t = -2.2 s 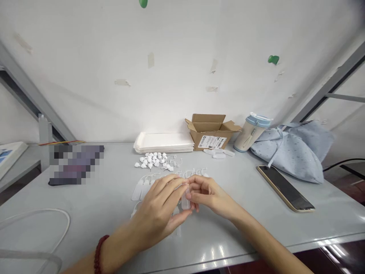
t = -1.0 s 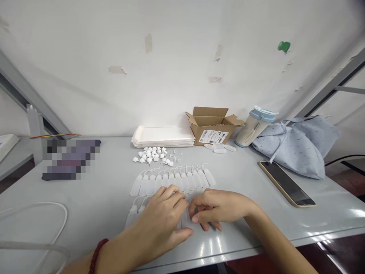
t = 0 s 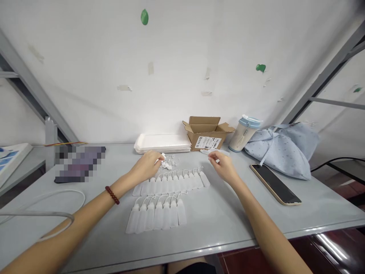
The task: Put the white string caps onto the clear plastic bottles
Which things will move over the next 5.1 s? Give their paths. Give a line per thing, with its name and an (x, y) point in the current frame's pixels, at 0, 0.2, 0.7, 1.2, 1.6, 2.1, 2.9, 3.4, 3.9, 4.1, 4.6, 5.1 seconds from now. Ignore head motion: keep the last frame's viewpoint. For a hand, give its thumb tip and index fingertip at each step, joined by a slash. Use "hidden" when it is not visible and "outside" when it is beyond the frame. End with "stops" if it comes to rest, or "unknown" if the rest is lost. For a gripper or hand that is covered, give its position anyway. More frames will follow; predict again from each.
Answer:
clear plastic bottle: (214, 158) (214, 156) (214, 155) (214, 159) (207, 156) (186, 171) (180, 181) (179, 183) (181, 181) (182, 180) (180, 187) (182, 183)
white string cap: hidden hidden (162, 165) (155, 156) (156, 156) (171, 168) (176, 173) (176, 174) (180, 169) (182, 170) (179, 180) (179, 173)
left hand: (161, 160)/(164, 164) (161, 162)/(162, 165) (159, 167)/(162, 168) (154, 157)/(155, 157) (154, 160)/(156, 159) (170, 172)/(175, 166) (170, 176)/(178, 173) (170, 177)/(179, 175) (173, 181)/(182, 173) (175, 181)/(181, 175) (179, 184)/(180, 183) (176, 179)/(180, 172)
right hand: (210, 158)/(208, 159) (215, 158)/(211, 154) (217, 162)/(210, 154) (222, 164)/(213, 156) (209, 158)/(208, 155) (189, 172)/(186, 166) (183, 183)/(179, 179) (183, 184)/(178, 173) (183, 181)/(179, 170) (184, 181)/(182, 171) (180, 189)/(180, 182) (183, 179)/(181, 175)

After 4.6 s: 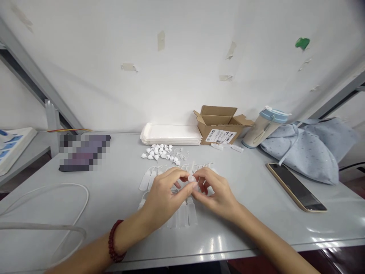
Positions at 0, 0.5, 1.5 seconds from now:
clear plastic bottle: (193, 186) (194, 181) (200, 207)
white string cap: (191, 178) (190, 169) (198, 193)
left hand: (192, 183)/(193, 182) (188, 178)/(193, 170) (202, 227)/(202, 208)
right hand: (192, 188)/(192, 181) (196, 178)/(192, 173) (209, 198)/(212, 201)

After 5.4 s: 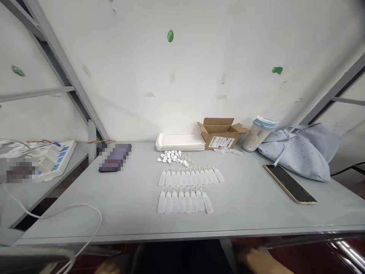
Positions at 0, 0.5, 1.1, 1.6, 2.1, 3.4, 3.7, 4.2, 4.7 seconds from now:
clear plastic bottle: (220, 151) (220, 151) (220, 151) (220, 151) (222, 154) (196, 168) (196, 169) (199, 169) (199, 171)
white string cap: hidden hidden (189, 159) (186, 150) (170, 153) (184, 164) (189, 164) (194, 167) (194, 167)

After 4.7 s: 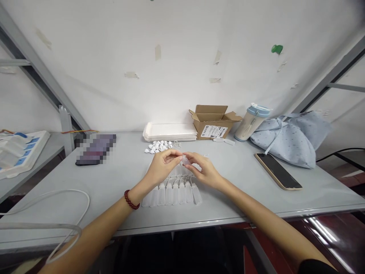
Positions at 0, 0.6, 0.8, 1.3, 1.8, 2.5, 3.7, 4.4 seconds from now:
clear plastic bottle: (186, 161) (186, 160) (186, 160) (188, 160) (188, 162) (192, 160) (205, 193) (203, 194)
white string cap: (183, 157) (183, 157) (183, 156) (184, 156) (186, 156) (192, 153) (202, 183) (201, 183)
left hand: (184, 157)/(183, 157) (184, 156)/(184, 160) (184, 158)/(185, 159) (186, 156)/(186, 159) (187, 159)/(189, 161) (190, 171)/(198, 156) (204, 201)/(206, 190) (202, 204)/(202, 187)
right hand: (187, 165)/(182, 155) (188, 163)/(183, 156) (188, 164)/(182, 154) (188, 163)/(184, 157) (190, 166)/(184, 151) (187, 164)/(189, 155) (212, 190)/(212, 193) (210, 193)/(210, 194)

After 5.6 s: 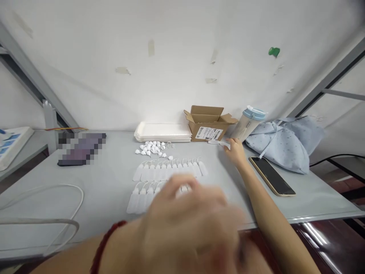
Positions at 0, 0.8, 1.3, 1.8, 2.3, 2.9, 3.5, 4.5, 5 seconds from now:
clear plastic bottle: (225, 145) (228, 145) (197, 146) (178, 160) (179, 160) (180, 162) (180, 162) (184, 161) (185, 160)
white string cap: hidden (176, 143) (158, 143) (171, 154) (173, 154) (176, 157) (178, 157) (185, 152) (185, 153)
left hand: (197, 203)/(208, 199) (173, 144)/(173, 147) (159, 142)/(159, 146) (168, 153)/(171, 156) (171, 154)/(174, 156) (174, 156)/(176, 157) (175, 159)/(180, 157) (179, 170)/(189, 154) (178, 166)/(185, 151)
right hand: (225, 146)/(223, 140) (230, 149)/(229, 149) (200, 148)/(198, 147) (185, 163)/(182, 160) (184, 165)/(181, 163) (183, 167)/(180, 164) (183, 166)/(181, 164) (184, 165)/(183, 148) (185, 165)/(183, 150)

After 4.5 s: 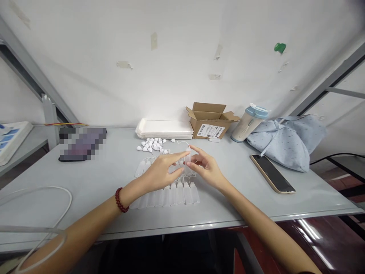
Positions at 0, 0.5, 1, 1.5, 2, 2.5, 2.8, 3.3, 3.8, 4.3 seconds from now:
left hand: (182, 168)/(192, 152) (182, 163)/(188, 149) (180, 163)/(188, 154) (178, 161)/(187, 154) (182, 166)/(192, 157) (183, 164)/(189, 158) (181, 160)/(186, 154) (179, 162)/(188, 157) (187, 169)/(189, 150) (187, 170)/(191, 155)
right hand: (188, 163)/(186, 146) (189, 162)/(185, 148) (188, 164)/(186, 153) (188, 163)/(186, 154) (187, 165)/(191, 156) (188, 164)/(191, 156) (190, 162)/(191, 155) (192, 161)/(190, 155) (193, 159)/(189, 155) (190, 162)/(185, 159)

